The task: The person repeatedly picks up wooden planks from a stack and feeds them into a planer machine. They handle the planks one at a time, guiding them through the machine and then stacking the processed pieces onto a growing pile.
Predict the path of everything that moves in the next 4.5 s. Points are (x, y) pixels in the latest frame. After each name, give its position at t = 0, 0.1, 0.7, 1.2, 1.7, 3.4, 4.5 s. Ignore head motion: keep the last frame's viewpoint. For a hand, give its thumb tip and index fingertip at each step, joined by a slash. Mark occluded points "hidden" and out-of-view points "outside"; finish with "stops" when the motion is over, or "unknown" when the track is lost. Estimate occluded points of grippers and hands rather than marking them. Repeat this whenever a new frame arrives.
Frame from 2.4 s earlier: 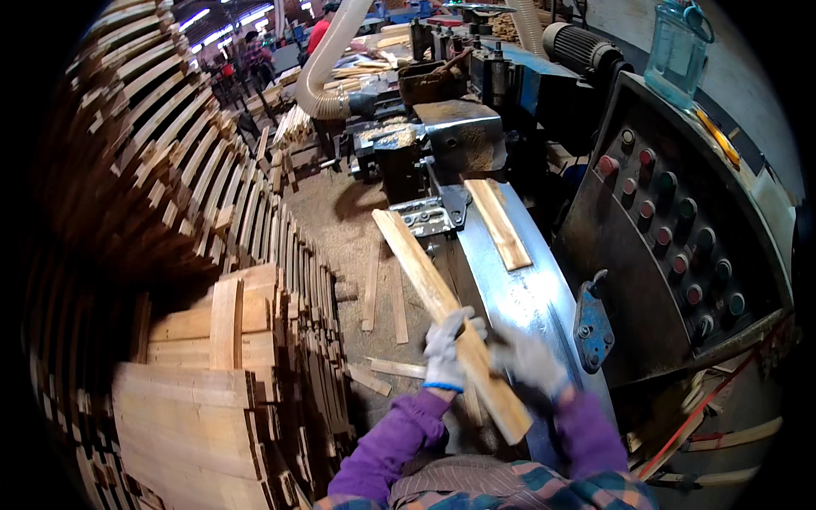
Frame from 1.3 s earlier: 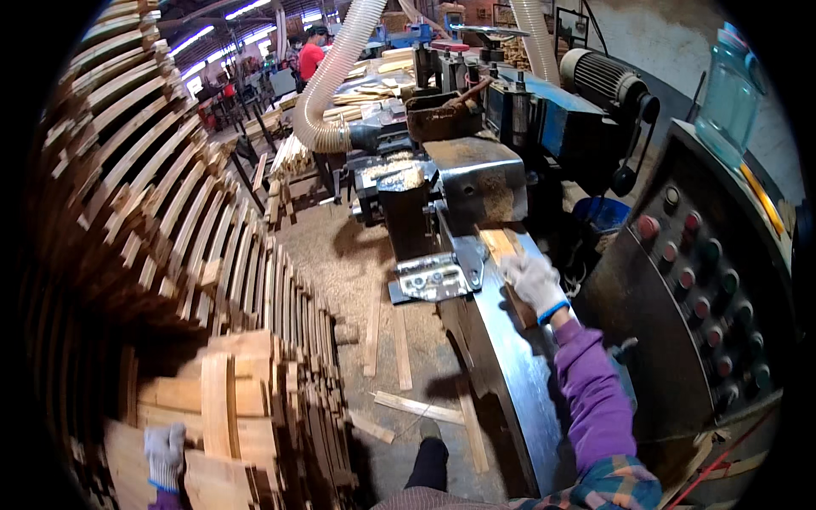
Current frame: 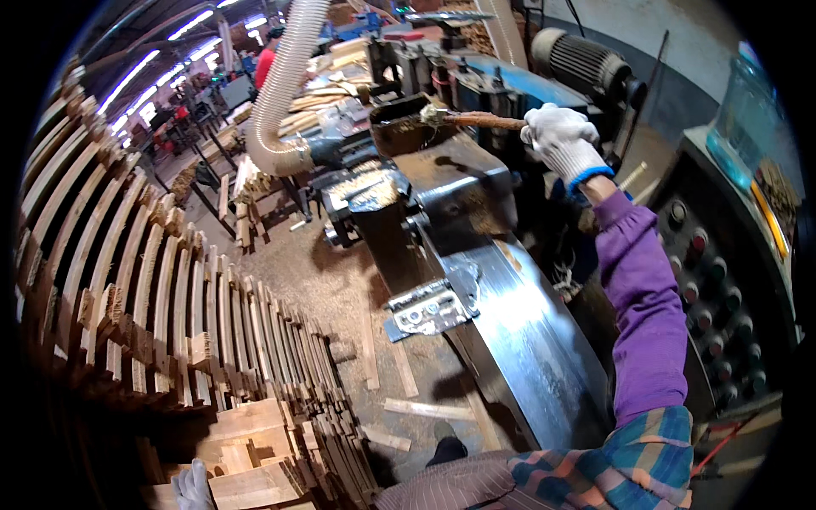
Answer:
wooden-handled brush: (485, 121) (513, 161) (556, 216) (437, 96) stops
pale wooden plank: (229, 491) (237, 489) (240, 486) (211, 460) (171, 415) (564, 394) (540, 413)
left hand: (219, 509)/(200, 464) (219, 506)/(199, 461) (214, 501)/(199, 459) (214, 492)/(194, 455) (165, 466)/(128, 420) (265, 504)/(265, 492) (110, 429)/(116, 393)
right hand: (532, 129)/(545, 137) (566, 173)/(574, 171) (613, 239)/(611, 238) (470, 68)/(481, 70) (355, 324)/(335, 284) (582, 478)/(601, 449) (443, 499)/(414, 402)

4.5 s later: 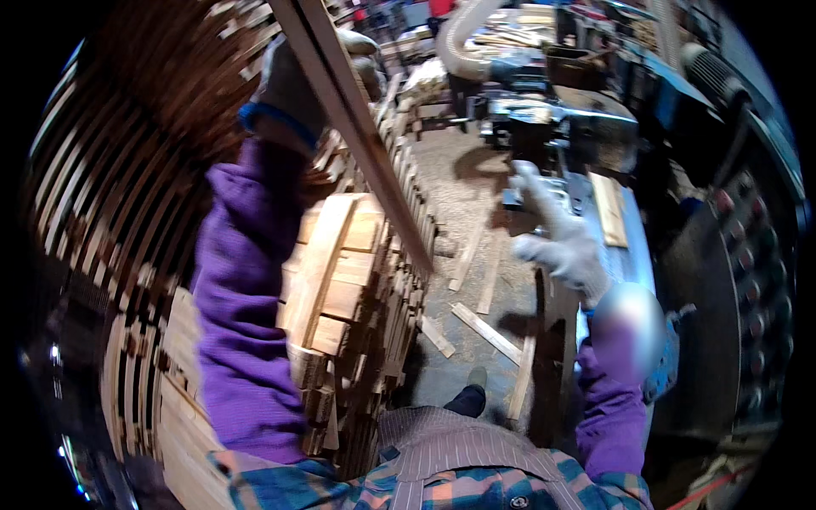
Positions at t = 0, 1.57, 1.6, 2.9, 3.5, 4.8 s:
pale wooden plank: (351, 121) (624, 321) (628, 315) hidden hidden hidden
pale wooden plank: hidden hidden hidden (570, 261) (622, 312) hidden
pale wooden plank: hidden hidden hidden (568, 282) (572, 298) (607, 304)
left hand: (349, 50)/(358, 51) (515, 239)/(493, 235) (477, 219)/(460, 222) (555, 278)/(557, 251) (561, 311)/(552, 284) (242, 359)/(231, 345)
right hand: (512, 252)/(527, 174) (606, 416)/(627, 393) (613, 405)/(629, 384) (563, 386)/(595, 343) (590, 415)/(618, 394) (594, 402)/(607, 383)

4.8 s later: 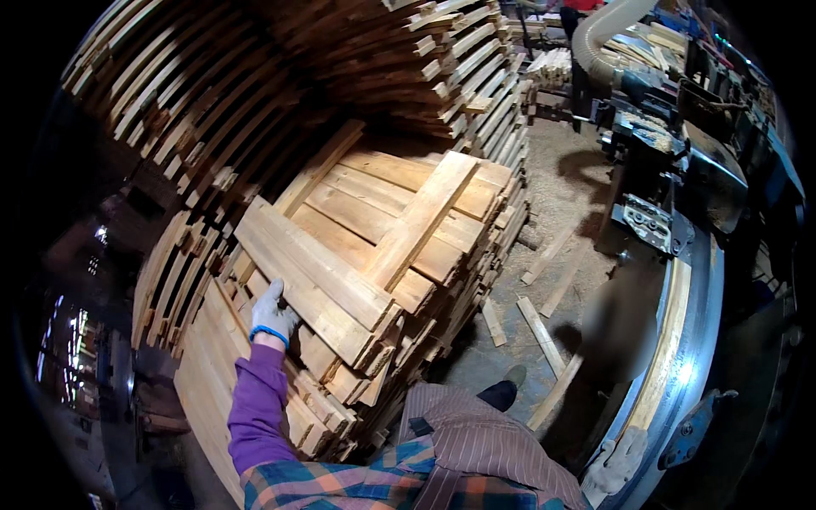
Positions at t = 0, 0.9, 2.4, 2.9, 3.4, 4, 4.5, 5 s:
pale wooden plank: (664, 351) (716, 265) hidden hidden hidden hidden hidden hidden
pale wooden plank: (301, 288) (615, 264) (694, 308) (693, 273) hidden hidden hidden hidden
pale wooden plank: (321, 260) (321, 260) (321, 260) (347, 244) (656, 376) (698, 270) hidden hidden
pale wooden plank: hidden hidden hidden (344, 275) (618, 347) (617, 317) (678, 349) (705, 280)
narrow wooden plank: (421, 219) (421, 219) (421, 219) (421, 219) (421, 219) (421, 219) (421, 219) (466, 212)
left hand: (292, 298)/(284, 281) (606, 259)/(602, 250) (335, 222)/(307, 201) (300, 221)/(304, 210) (637, 330)/(631, 322) (619, 307)/(625, 312) (413, 277)/(388, 210) (467, 235)/(462, 204)
right hand: (616, 443)/(634, 429) (572, 415)/(622, 372) (665, 381)/(675, 368) (576, 264)/(581, 232) (590, 464)/(633, 452) (641, 364)/(654, 342) (627, 429)/(653, 411) (636, 281)/(648, 260)

